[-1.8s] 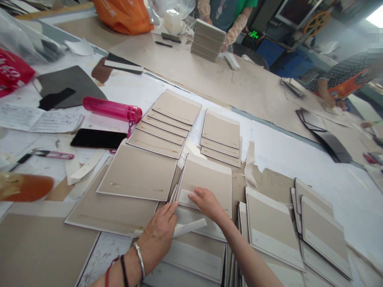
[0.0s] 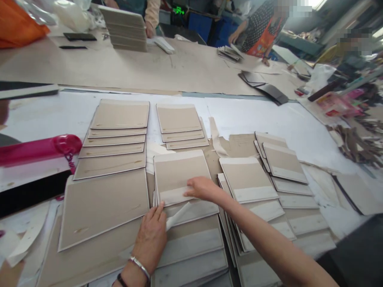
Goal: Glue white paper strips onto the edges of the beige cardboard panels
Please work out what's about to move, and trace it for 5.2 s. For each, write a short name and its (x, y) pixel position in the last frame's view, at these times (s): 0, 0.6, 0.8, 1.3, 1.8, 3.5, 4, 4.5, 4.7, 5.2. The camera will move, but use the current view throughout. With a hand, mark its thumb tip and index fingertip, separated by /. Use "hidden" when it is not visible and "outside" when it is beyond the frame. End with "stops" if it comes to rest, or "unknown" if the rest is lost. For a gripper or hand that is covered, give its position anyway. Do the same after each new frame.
bunch of white paper strips: (176, 218) (172, 220) (171, 219) (173, 220) (174, 220) (157, 136) (153, 169) (146, 231) (147, 245) outside
stack of three beige cardboard panels: (181, 125) (181, 125) (181, 125) (181, 125) (181, 125) (181, 128) (185, 158) (189, 206) (186, 211) (186, 207)
left hand: (154, 226)/(166, 221) (155, 227)/(165, 224) (156, 226)/(164, 223) (154, 227)/(164, 223) (153, 226)/(165, 218) (165, 130)/(164, 134) unknown
right hand: (185, 194)/(189, 192) (206, 185)/(208, 185) (205, 185)/(208, 184) (208, 186)/(211, 183) (187, 215)/(188, 194) (201, 128)/(204, 131) unknown

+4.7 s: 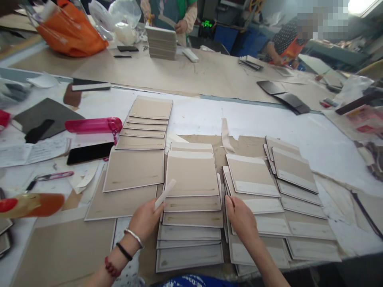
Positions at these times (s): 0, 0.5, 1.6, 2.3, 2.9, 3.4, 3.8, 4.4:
bunch of white paper strips: (162, 198) (168, 250) (182, 261) (166, 227) (161, 204) (163, 201) (159, 195) (159, 210)
white paper strip: hidden hidden (202, 230) (200, 232) (224, 218) (222, 216) (223, 211) (224, 215)
left hand: (170, 204)/(164, 210) (184, 238)/(187, 251) (175, 256)/(177, 256) (159, 232)/(163, 230) (163, 208)/(165, 205) (166, 203)/(167, 200) (164, 196)/(165, 197) (156, 212)/(161, 205)
right hand: (226, 197)/(224, 206) (180, 227)/(180, 227) (191, 208)/(196, 216) (186, 221)/(193, 230) (222, 207)/(220, 202) (221, 206)/(220, 203) (222, 202)/(221, 209) (218, 202)/(221, 212)

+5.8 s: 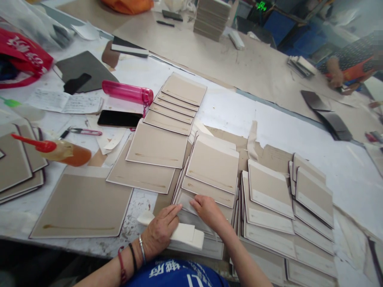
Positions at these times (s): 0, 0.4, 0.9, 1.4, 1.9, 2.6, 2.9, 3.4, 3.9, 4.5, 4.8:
bunch of white paper strips: (183, 234) (182, 229) (181, 229) (181, 230) (182, 229) (184, 226) (186, 220) (189, 218) (189, 229) (186, 217) (187, 214)
white paper strip: (196, 209) (198, 210) (204, 209) stops
white paper strip: hidden hidden hidden hidden hidden hidden hidden (210, 210) (206, 196) (203, 191) (204, 191)
left hand: (170, 223)/(180, 221) (172, 220)/(180, 220) (169, 224)/(177, 226) (171, 225)/(181, 226) (170, 225)/(180, 226) (204, 234)/(198, 249) (199, 236)/(191, 253) (196, 231)/(193, 240) (182, 213)/(184, 217) (182, 204)/(182, 207) (178, 201)/(182, 205)
right hand: (192, 201)/(194, 209) (197, 210)/(201, 214) (227, 217)/(230, 223) (225, 218)/(227, 218) (206, 233)/(209, 216) (201, 225)/(199, 220) (195, 222)/(196, 226) (213, 210)/(209, 217) (199, 184)/(200, 191) (193, 180)/(195, 184) (195, 188)/(198, 188)

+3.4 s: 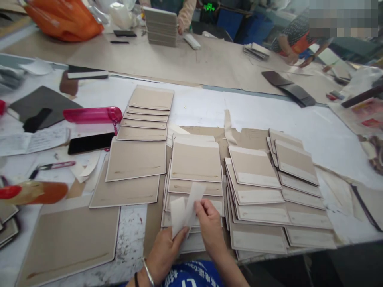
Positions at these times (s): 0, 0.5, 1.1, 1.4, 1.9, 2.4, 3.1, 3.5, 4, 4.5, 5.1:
bunch of white paper strips: (178, 218) (180, 228) (176, 218) (177, 215) stops
white paper strip: (193, 203) (187, 189) (184, 184) (187, 183) (197, 185) (201, 187) stops
left hand: (186, 227)/(187, 237) (170, 215)/(174, 219) (170, 207)/(172, 210) (166, 205)/(172, 208) (163, 208)/(171, 211) (163, 209)/(171, 211) (164, 208)/(171, 210) (164, 208)/(171, 210) (167, 206)/(171, 210) (164, 208)/(171, 210) (163, 209)/(170, 210)
right hand: (195, 203)/(194, 211) (182, 183)/(185, 188) (177, 181)/(181, 184) (180, 187)/(184, 186) (216, 189)/(219, 193) (215, 189)/(218, 190) (215, 186)/(218, 187) (215, 187)/(217, 188) (215, 187)/(218, 189) (202, 201)/(204, 188) (191, 213)/(195, 192)

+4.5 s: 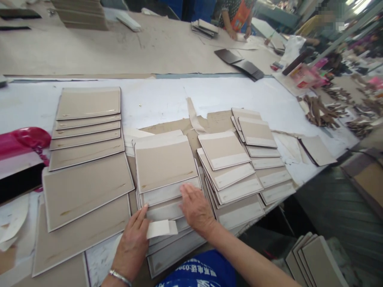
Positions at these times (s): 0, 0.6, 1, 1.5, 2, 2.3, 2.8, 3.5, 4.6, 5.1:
bunch of white paper strips: (157, 229) (157, 228) (157, 228) (148, 241) (147, 216) (170, 224) (154, 219) (154, 215) (157, 208) (158, 207)
white paper strip: hidden hidden hidden hidden (159, 201) (169, 191) (161, 182) (163, 180) (165, 179) (169, 175)
left hand: (141, 229)/(150, 227) (140, 230)/(150, 227) (140, 229)/(151, 225) (162, 223)/(171, 237) (162, 217)/(168, 226) (168, 228)/(173, 232) (140, 215)/(151, 211) (141, 210)/(151, 208) (140, 210)/(151, 204) (140, 214)/(151, 209)
right hand: (181, 204)/(181, 189) (174, 220)/(173, 197) (188, 200)/(188, 183) (161, 220)/(160, 220) (160, 207)/(169, 214) (164, 183)/(168, 188) (152, 178)/(161, 180) (156, 176)/(164, 178) (154, 179)/(161, 181) (188, 164)/(192, 165)

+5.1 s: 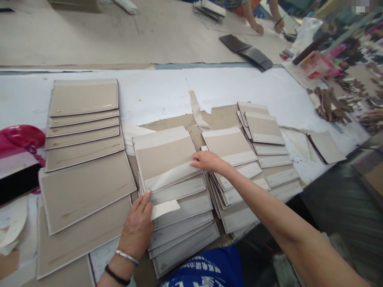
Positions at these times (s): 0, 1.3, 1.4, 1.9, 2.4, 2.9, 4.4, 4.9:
bunch of white paper strips: (162, 210) (164, 209) (163, 209) (160, 209) (138, 212) (171, 213) (172, 203) (172, 203)
left hand: (143, 217)/(154, 212) (144, 214)/(154, 211) (143, 214)/(154, 211) (143, 212)/(155, 207) (132, 219)/(141, 218) (149, 220)/(161, 211) (161, 202)/(166, 197) (159, 203)/(166, 199)
right hand: (192, 164)/(196, 165) (193, 168)/(197, 162) (187, 172)/(188, 163) (186, 186)/(188, 169) (188, 182)/(193, 169) (202, 165)/(198, 163) (196, 165)/(197, 165) (196, 165)/(196, 167)

